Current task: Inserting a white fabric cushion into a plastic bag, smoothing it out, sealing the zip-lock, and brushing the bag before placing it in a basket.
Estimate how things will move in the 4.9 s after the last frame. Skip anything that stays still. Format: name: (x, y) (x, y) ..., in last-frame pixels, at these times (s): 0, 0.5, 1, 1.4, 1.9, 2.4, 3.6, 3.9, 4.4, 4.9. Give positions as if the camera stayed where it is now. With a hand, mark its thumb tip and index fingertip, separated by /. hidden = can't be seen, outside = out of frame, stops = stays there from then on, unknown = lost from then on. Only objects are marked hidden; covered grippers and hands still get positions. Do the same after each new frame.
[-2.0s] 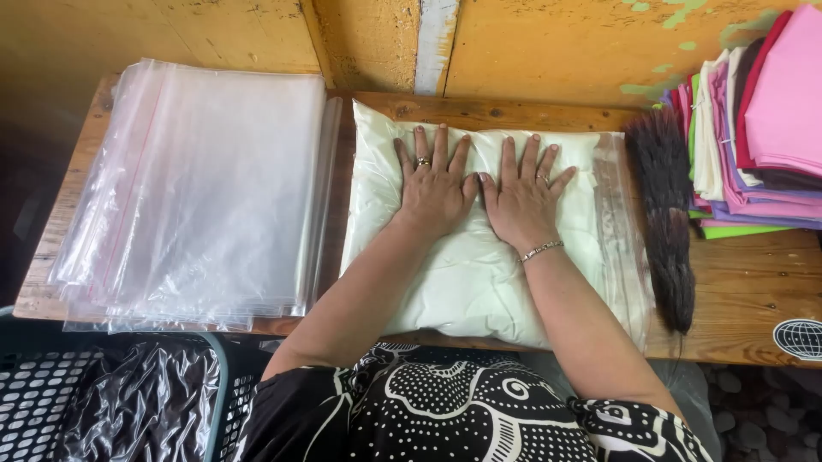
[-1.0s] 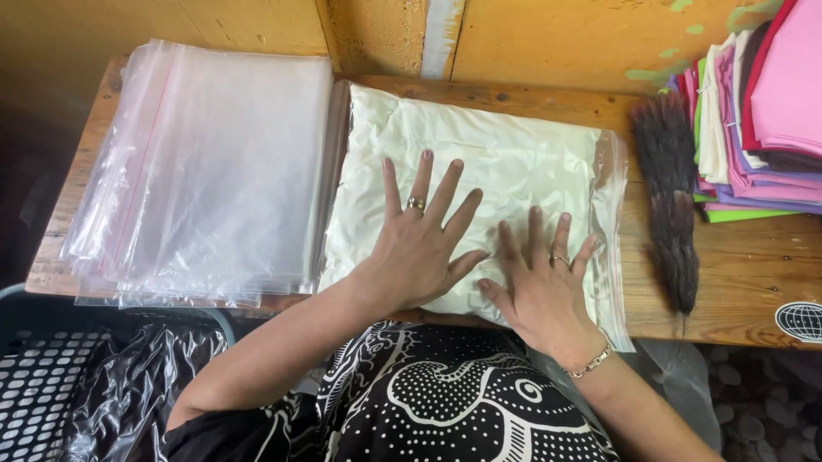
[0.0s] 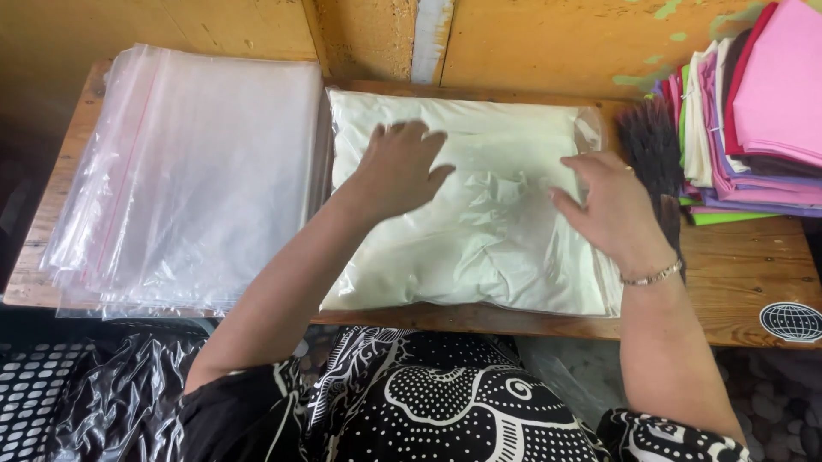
white cushion in clear zip-lock bag: (469, 201) (470, 205) (561, 97) (536, 251) (492, 228) (490, 230) (495, 226) stops
left hand: (445, 171)/(442, 141) (477, 154)/(458, 113) (525, 116)/(533, 128) (491, 263)/(474, 207) (432, 324)/(453, 229) (495, 250)/(467, 190) (488, 187)/(478, 150) (484, 185)/(473, 145) stops
right hand: (551, 196)/(563, 162) (471, 316)/(498, 314) (503, 212)/(518, 184) (549, 332)/(527, 324) (546, 344)/(519, 327) (503, 254)/(533, 201) (501, 195)/(521, 158) (495, 183)/(517, 149) (494, 189)/(518, 156) (493, 183)/(518, 149)

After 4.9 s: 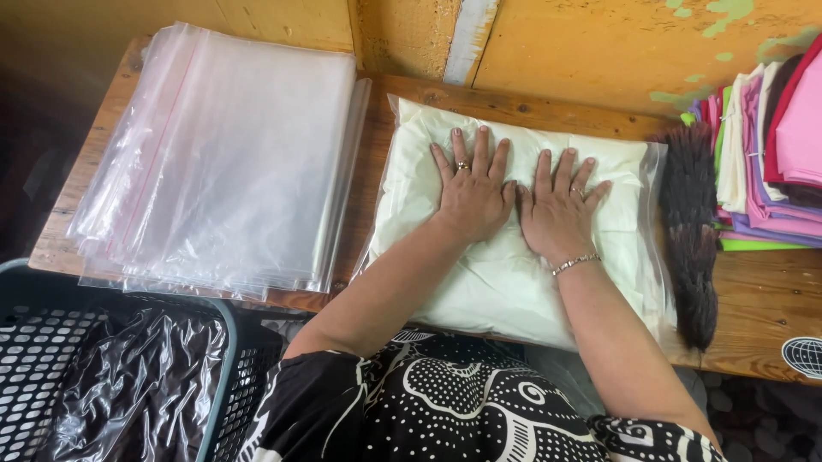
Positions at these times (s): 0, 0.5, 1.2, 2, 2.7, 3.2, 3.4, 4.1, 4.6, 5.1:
white cushion in clear zip-lock bag: (516, 226) (508, 220) (465, 213) (469, 211) (479, 215) (477, 209) (480, 202) (465, 222) (464, 224) (456, 226)
left hand: (512, 184)/(504, 143) (492, 154)/(490, 142) (542, 172)/(534, 128) (527, 186)/(520, 148) (499, 144)/(485, 112) (494, 253)/(480, 196) (495, 237)/(479, 187) (507, 259)/(501, 199) (575, 184)/(567, 143) (571, 192)/(561, 150)
right hand: (519, 186)/(546, 154) (524, 164)/(549, 139) (530, 161)/(562, 130) (525, 166)/(556, 140) (553, 158)/(592, 134) (475, 262)/(500, 208) (478, 247)/(499, 198) (626, 180)/(634, 176) (601, 159)/(602, 161) (593, 140)/(593, 148)

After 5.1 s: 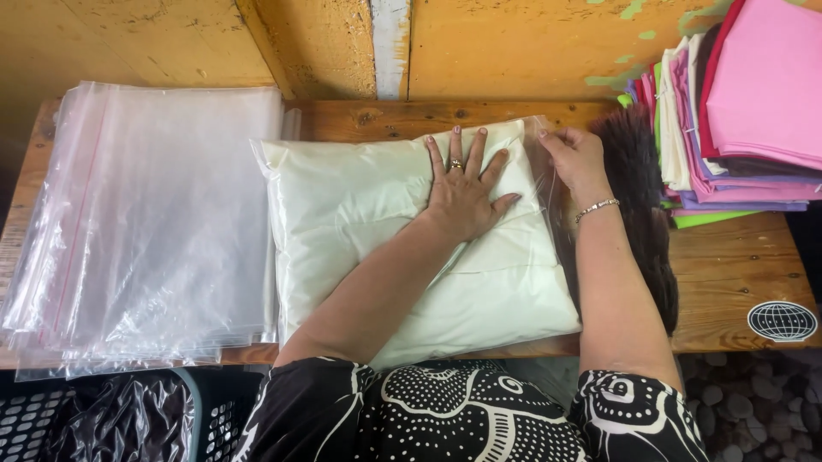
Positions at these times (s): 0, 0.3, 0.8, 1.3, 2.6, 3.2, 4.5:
left hand: (518, 196)/(504, 153) (519, 196)/(505, 153) (519, 198)/(506, 151) (512, 162)/(482, 115) (537, 122)/(537, 122) (540, 124)/(543, 124) (550, 129)/(554, 125)
right hand: (539, 134)/(542, 141) (538, 128)/(538, 131) (536, 146)/(541, 131) (539, 139)/(542, 127) (542, 138)/(541, 140) (532, 137)/(553, 115) (550, 131)/(553, 127)

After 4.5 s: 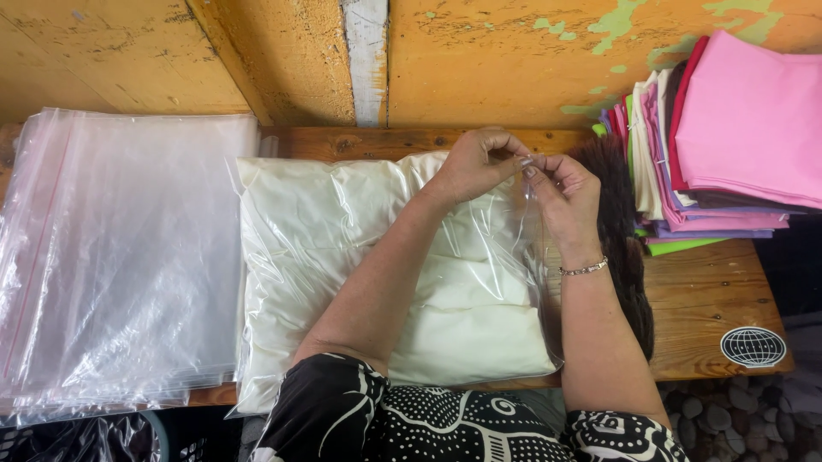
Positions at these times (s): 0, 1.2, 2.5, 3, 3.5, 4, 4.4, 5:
left hand: (527, 164)/(531, 160) (530, 164)/(530, 158) (516, 165)/(515, 162) (518, 171)/(517, 158) (523, 177)/(523, 166) (529, 157)/(530, 152) (516, 167)/(521, 140) (525, 186)/(529, 139)
right hand: (526, 165)/(529, 161) (522, 170)/(526, 167) (513, 178)/(517, 173) (515, 184)/(519, 180) (516, 180)/(517, 178) (511, 179)/(521, 174) (517, 173)/(523, 164) (525, 171)/(528, 166)

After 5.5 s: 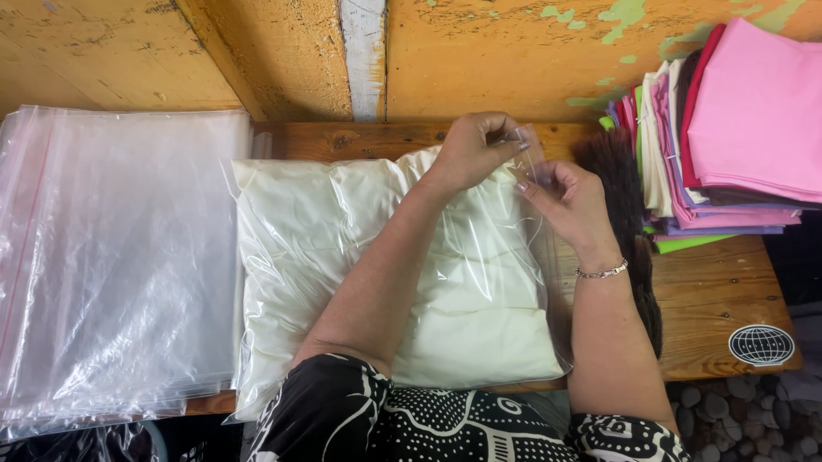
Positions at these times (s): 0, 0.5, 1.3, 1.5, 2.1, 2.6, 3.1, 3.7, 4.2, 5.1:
white cushion in clear zip-lock bag: (394, 272) (394, 271) (395, 272) (398, 272) (391, 273) (393, 263) (392, 259) (391, 253) (383, 260) (384, 264)
left hand: (522, 149)/(526, 141) (519, 142)/(523, 132) (523, 158)/(527, 154) (515, 155)/(520, 151) (511, 151)/(512, 146) (557, 144)/(554, 128) (552, 200)/(534, 169) (516, 211)/(519, 186) stops
right hand: (518, 182)/(528, 173) (525, 170)/(524, 175) (533, 185)/(543, 175) (543, 191)/(551, 190) (511, 207)/(522, 208) (529, 240)/(542, 260) (530, 241)/(547, 261) (527, 253)/(530, 253) (542, 318)/(549, 334) (559, 355)/(567, 364)

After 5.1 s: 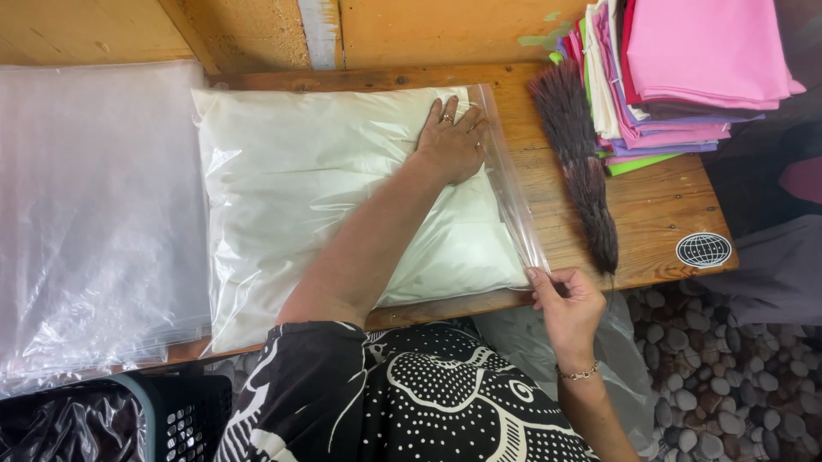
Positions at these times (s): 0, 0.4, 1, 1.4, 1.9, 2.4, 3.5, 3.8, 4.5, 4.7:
right hand: (532, 271)/(540, 278) (532, 271)/(540, 267) (529, 273)/(521, 265) (555, 222)/(546, 209) (514, 158)/(504, 141) (511, 155)/(498, 136) (558, 305)/(531, 268) (541, 295)/(530, 280) (508, 163)/(498, 145) (517, 190)/(511, 180)

